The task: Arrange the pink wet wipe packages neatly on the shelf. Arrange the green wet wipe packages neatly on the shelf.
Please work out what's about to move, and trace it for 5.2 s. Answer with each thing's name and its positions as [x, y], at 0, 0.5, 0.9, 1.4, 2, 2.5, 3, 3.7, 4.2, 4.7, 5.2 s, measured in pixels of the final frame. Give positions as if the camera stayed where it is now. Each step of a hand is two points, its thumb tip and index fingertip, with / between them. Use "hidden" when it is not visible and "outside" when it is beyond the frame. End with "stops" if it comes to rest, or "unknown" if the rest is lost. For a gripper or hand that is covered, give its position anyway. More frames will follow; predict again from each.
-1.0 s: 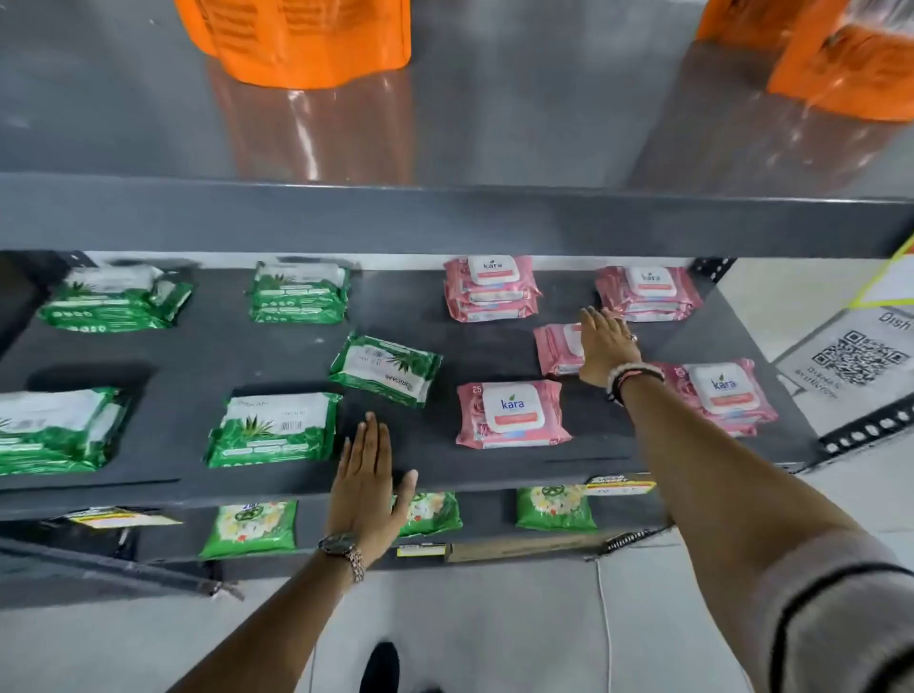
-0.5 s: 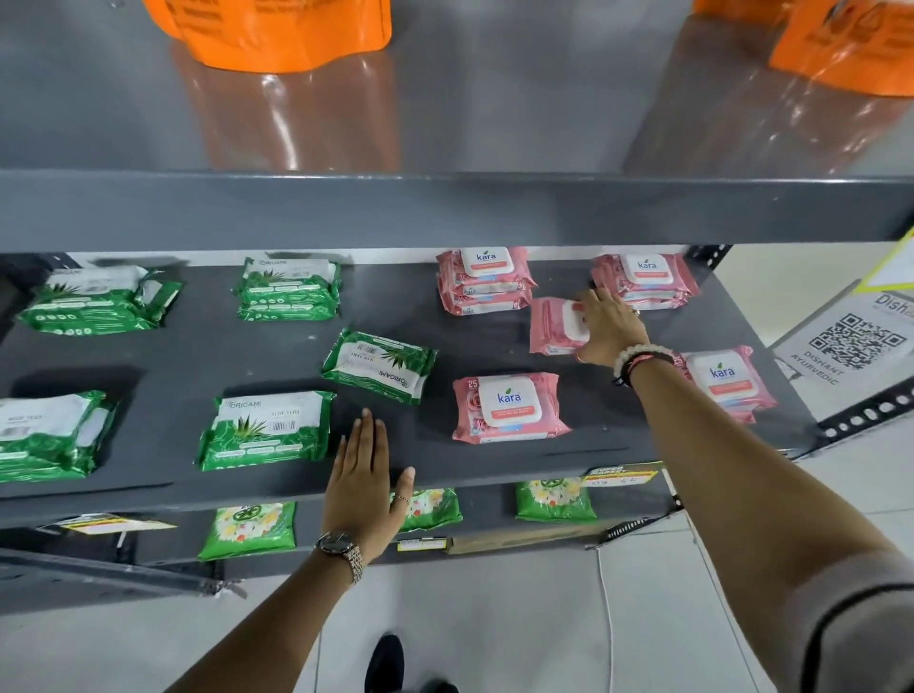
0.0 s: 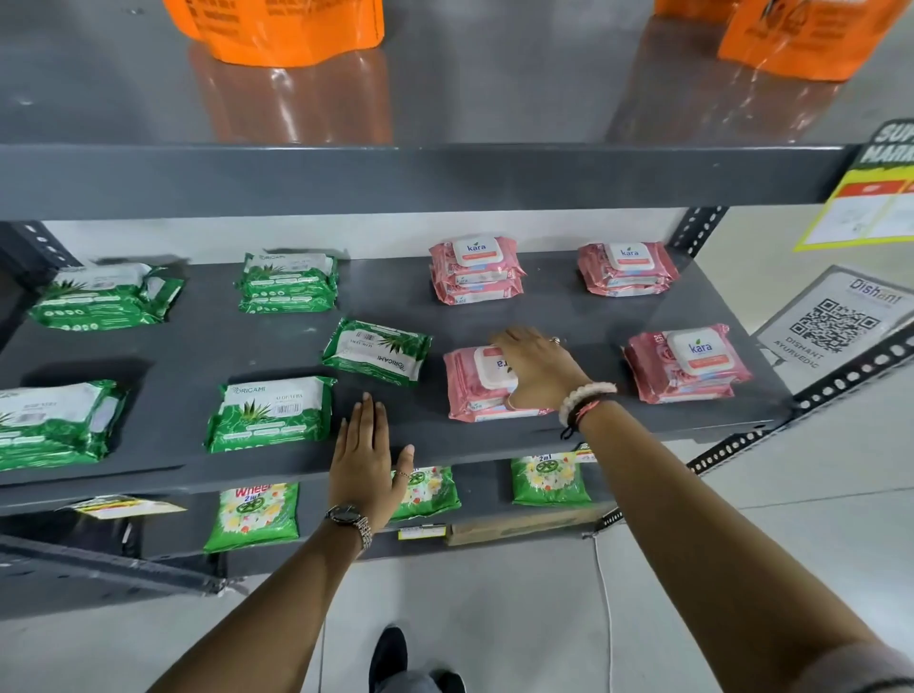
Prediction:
green aloe wet wipe pack: [377, 351] [377, 351] [377, 351] [377, 351] [377, 351] [377, 351] [372, 349] [255, 398] [246, 400] [242, 404] [251, 402]
left hand: [409, 443]/[378, 405] [407, 443]/[376, 405] [405, 444]/[376, 402] [407, 444]/[377, 406] [407, 444]/[378, 406] [351, 456]/[325, 410] [173, 455]/[166, 413] [172, 461]/[173, 422] stops
right hand: [512, 398]/[497, 345] [482, 377]/[516, 335] [511, 353]/[508, 310] [504, 405]/[496, 340] [495, 404]/[497, 343] [444, 381]/[450, 319] [359, 380]/[378, 324] [246, 430]/[250, 361] [200, 395]/[259, 345] [280, 397]/[213, 380] [235, 431]/[254, 363]

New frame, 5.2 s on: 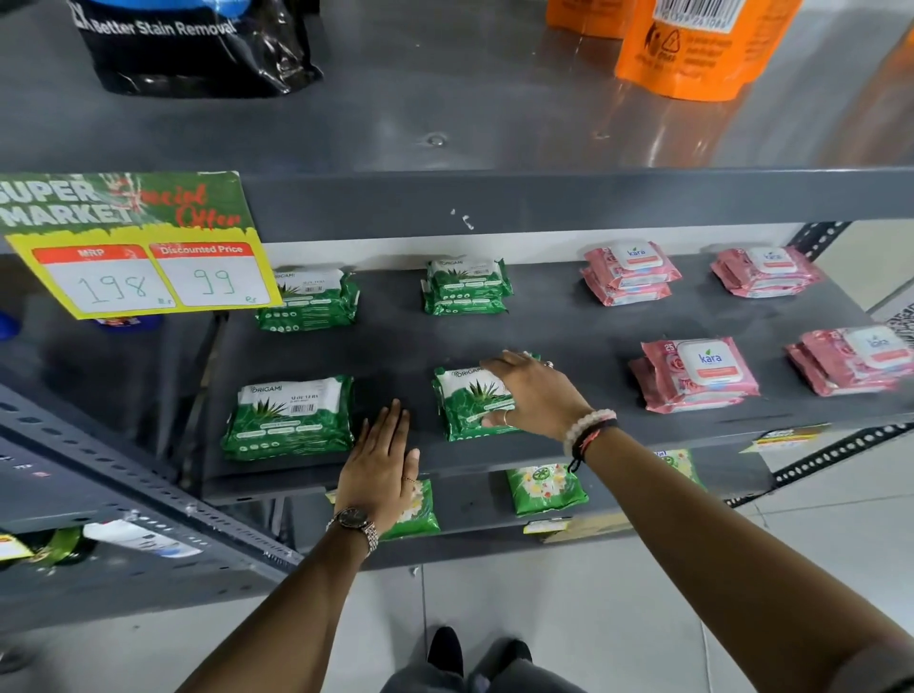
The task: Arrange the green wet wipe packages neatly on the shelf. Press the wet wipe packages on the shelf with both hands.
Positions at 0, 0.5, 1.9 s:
left hand: [413, 449]/[401, 417] [413, 448]/[401, 416] [529, 395]/[497, 361]
right hand: [483, 420]/[484, 359] [478, 419]/[482, 361] [675, 353]/[679, 323]

